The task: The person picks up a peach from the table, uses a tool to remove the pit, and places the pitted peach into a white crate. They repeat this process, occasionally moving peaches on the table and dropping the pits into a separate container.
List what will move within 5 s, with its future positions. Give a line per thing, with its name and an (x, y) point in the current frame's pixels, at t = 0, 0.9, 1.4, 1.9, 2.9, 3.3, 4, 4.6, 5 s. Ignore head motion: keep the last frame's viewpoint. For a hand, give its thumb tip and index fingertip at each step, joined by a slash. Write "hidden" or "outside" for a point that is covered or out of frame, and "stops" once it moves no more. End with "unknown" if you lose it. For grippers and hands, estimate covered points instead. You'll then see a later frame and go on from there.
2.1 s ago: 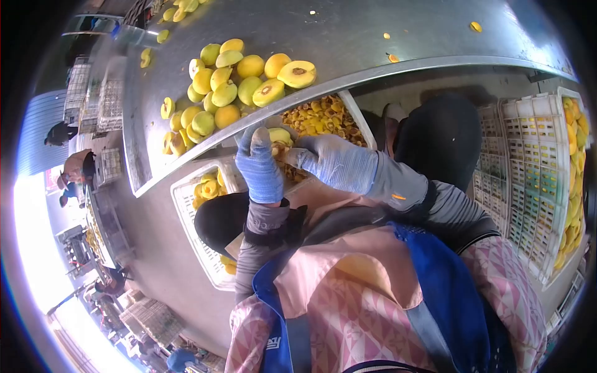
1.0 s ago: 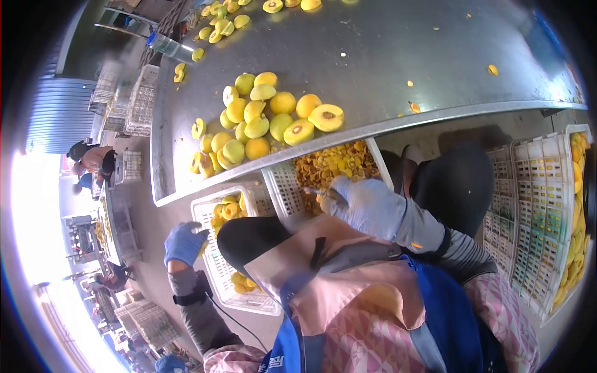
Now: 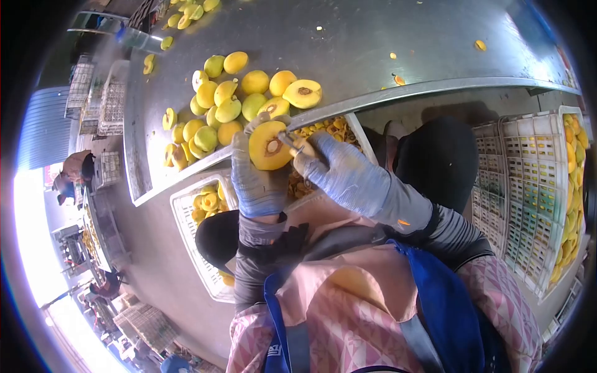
pitting tool with wooden handle: (297, 145) (294, 151) (294, 153) (295, 153) (296, 154) (295, 156) (296, 161) (300, 169) (296, 166)
yellow-green peach half: (270, 145) (274, 149) (278, 149) (274, 149) (282, 147) (283, 149) (282, 152) (287, 150) (287, 150)
left hand: (235, 137)/(263, 114) (258, 146)/(259, 125) (290, 146)/(268, 126) (243, 141)/(260, 124) (280, 141)/(268, 125) (266, 147)/(266, 131) (252, 125)/(288, 129) (270, 144)/(275, 131) (267, 143)/(270, 133)
right hand: (298, 164)/(307, 143) (296, 170)/(304, 156) (294, 173)/(303, 158) (293, 177)/(299, 140) (294, 172)/(302, 157) (293, 176)/(303, 158) (293, 178)/(297, 162) (299, 168)/(300, 189) (295, 173)/(302, 162)

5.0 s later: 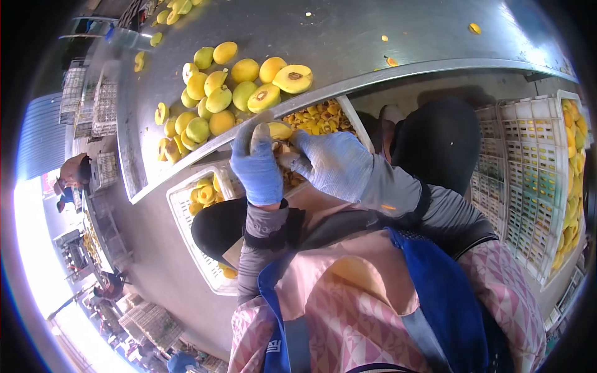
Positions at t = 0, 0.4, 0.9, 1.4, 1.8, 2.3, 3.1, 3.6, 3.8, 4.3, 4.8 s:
pitting tool with wooden handle: (287, 151) (293, 161) (294, 162) (296, 120) (283, 135) (283, 146) (301, 156) (299, 157) (305, 156) (282, 168) (287, 169)
yellow-green peach half: (278, 135) (229, 182) hidden hidden hidden hidden hidden hidden hidden hidden hidden
golden yellow peach half: (225, 53) (225, 53) (225, 53) (215, 50) (262, 130) (271, 135) (283, 130) (175, 222) hidden hidden hidden
white plastic crate of peach halves: (207, 227) (207, 227) (207, 227) (207, 227) (207, 227) (207, 227) (207, 227) (207, 227) (217, 238) (208, 240) (208, 240)
left hand: (257, 129)/(260, 119) (212, 174)/(222, 159) (181, 105)/(175, 87) (211, 48)/(222, 37) (220, 122)/(258, 102) (243, 123)/(268, 114) (275, 124)/(271, 116) (164, 220)/(166, 201) (182, 246)/(179, 247) (224, 201)/(208, 191) (229, 257)/(222, 251)
right hand: (287, 158)/(293, 147) (290, 172)/(302, 165) (298, 175)/(306, 158) (299, 134)/(308, 114) (284, 153)/(296, 135) (285, 161)/(296, 146) (290, 156)/(294, 157) (293, 159)/(305, 166) (299, 158)/(314, 164) (275, 168)/(290, 174) (279, 170)/(295, 172)

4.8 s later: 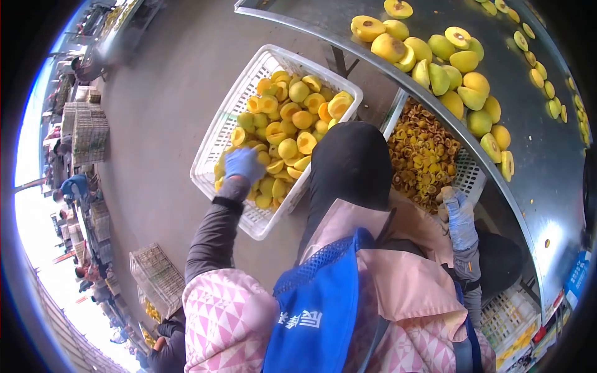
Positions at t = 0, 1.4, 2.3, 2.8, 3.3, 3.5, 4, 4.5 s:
pitting tool with wooden handle: (445, 194) (456, 184) (514, 205) (504, 222) (501, 209) (500, 209) (497, 212) (490, 213)
notched yellow peach half: (398, 7) (398, 7) (501, 124) (506, 206) (503, 198) (505, 199) (503, 202) (502, 205)
white plastic crate of peach halves: (274, 140) (278, 136) (340, 143) stops
left hand: (264, 169)/(259, 154) (256, 54)/(252, 55) (502, 130)/(499, 111) (511, 186)/(510, 184) (504, 191)/(510, 171) (508, 190)/(510, 174) (510, 183)/(508, 176) (513, 177)/(506, 185)
right hand: (445, 190)/(441, 199) (457, 192)/(452, 197) (514, 205)/(512, 194) (501, 225)/(506, 215) (495, 222)/(498, 213) (492, 221)/(498, 213) (489, 224)/(496, 217) (484, 224)/(490, 214)

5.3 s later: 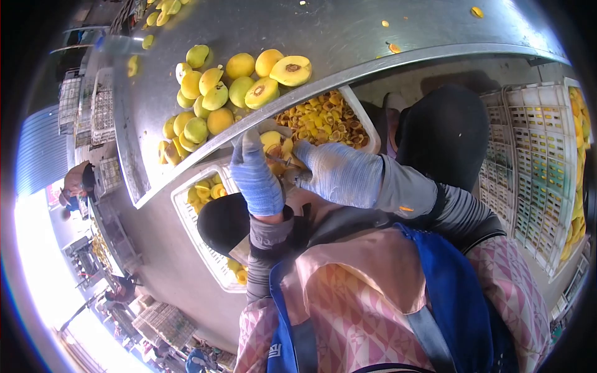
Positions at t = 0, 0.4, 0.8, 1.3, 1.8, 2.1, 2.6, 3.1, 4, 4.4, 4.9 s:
pitting tool with wooden handle: (289, 161) (287, 161) (287, 160) (288, 158) (293, 159) (292, 159) (291, 158) (295, 156) (293, 166) (299, 180) (305, 189)
notched yellow peach half: (274, 149) (274, 152) (277, 153) (270, 150) (280, 146) (280, 147) (279, 145) (279, 147) (276, 153) (280, 166) (268, 177)
left hand: (246, 135)/(268, 122) (261, 135)/(263, 129) (264, 134)/(269, 130) (236, 139)/(263, 127) (273, 145)/(260, 128) (262, 136)/(264, 128) (261, 135)/(263, 127) (266, 138)/(263, 126) (260, 142)/(261, 133) (257, 148)/(270, 141) (236, 160)/(268, 147)
right hand: (290, 178)/(295, 160) (295, 175)/(295, 156) (298, 179)/(300, 160) (292, 170)/(299, 155) (298, 171)/(303, 156) (297, 172)/(305, 156) (297, 171)/(302, 154) (291, 164)/(297, 157) (287, 171)/(295, 179) (294, 171)/(299, 192) (299, 175)/(305, 200)

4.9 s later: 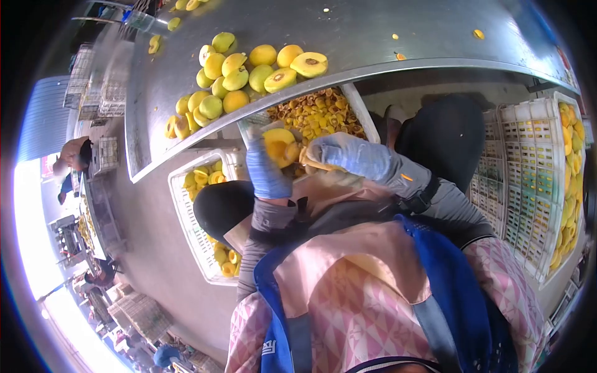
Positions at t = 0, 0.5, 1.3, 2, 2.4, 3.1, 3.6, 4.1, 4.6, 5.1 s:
pitting tool with wooden handle: (313, 160) (308, 149) (307, 106) (300, 118) (284, 119) (284, 122) (288, 122) (289, 128) stops
notched yellow peach half: (279, 148) (182, 212) hidden hidden hidden hidden hidden hidden hidden hidden
yellow-green peach half: (235, 79) (235, 79) (261, 104) (253, 119) (236, 114) (264, 118) (266, 117) (273, 116) (275, 118) (268, 117)
left hand: (252, 129)/(281, 125) (179, 202)/(177, 201) (263, 111)/(260, 94) (228, 117)/(242, 98) (212, 105)/(229, 88) (237, 112)/(249, 95) (256, 108)/(250, 92) (248, 112)/(262, 95) (251, 111)/(267, 94) (237, 106)/(260, 92)
right hand: (311, 145)/(311, 173) (310, 155)/(320, 148) (296, 116)/(298, 107) (291, 125)/(292, 128) (284, 132)/(293, 121) (285, 142)/(289, 119) (286, 143)/(291, 117) (292, 147)/(300, 128) (293, 151)/(300, 127) (294, 151)/(300, 127)

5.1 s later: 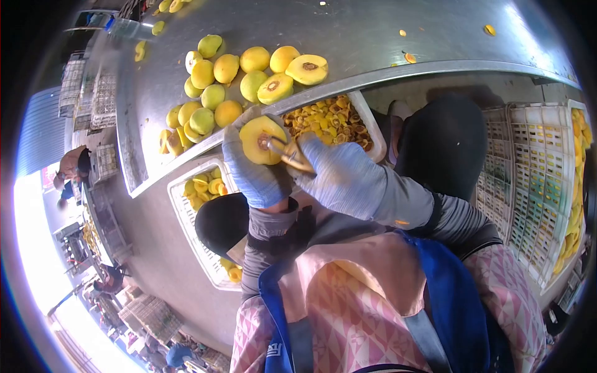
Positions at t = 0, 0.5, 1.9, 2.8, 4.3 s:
pitting tool with wooden handle: (290, 155) (294, 148) (299, 166) (293, 163) (300, 159)
yellow-green peach half: (263, 140) (275, 140) (289, 147) (280, 147) hidden
left hand: (227, 132)/(252, 112) (243, 141)/(257, 114) (266, 134)/(276, 122) (249, 133)/(270, 126) (200, 79)/(182, 68)
right hand: (296, 178)/(300, 150) (295, 170)/(300, 144) (297, 188)/(300, 186) (291, 176)/(297, 159) (305, 169)/(321, 156)

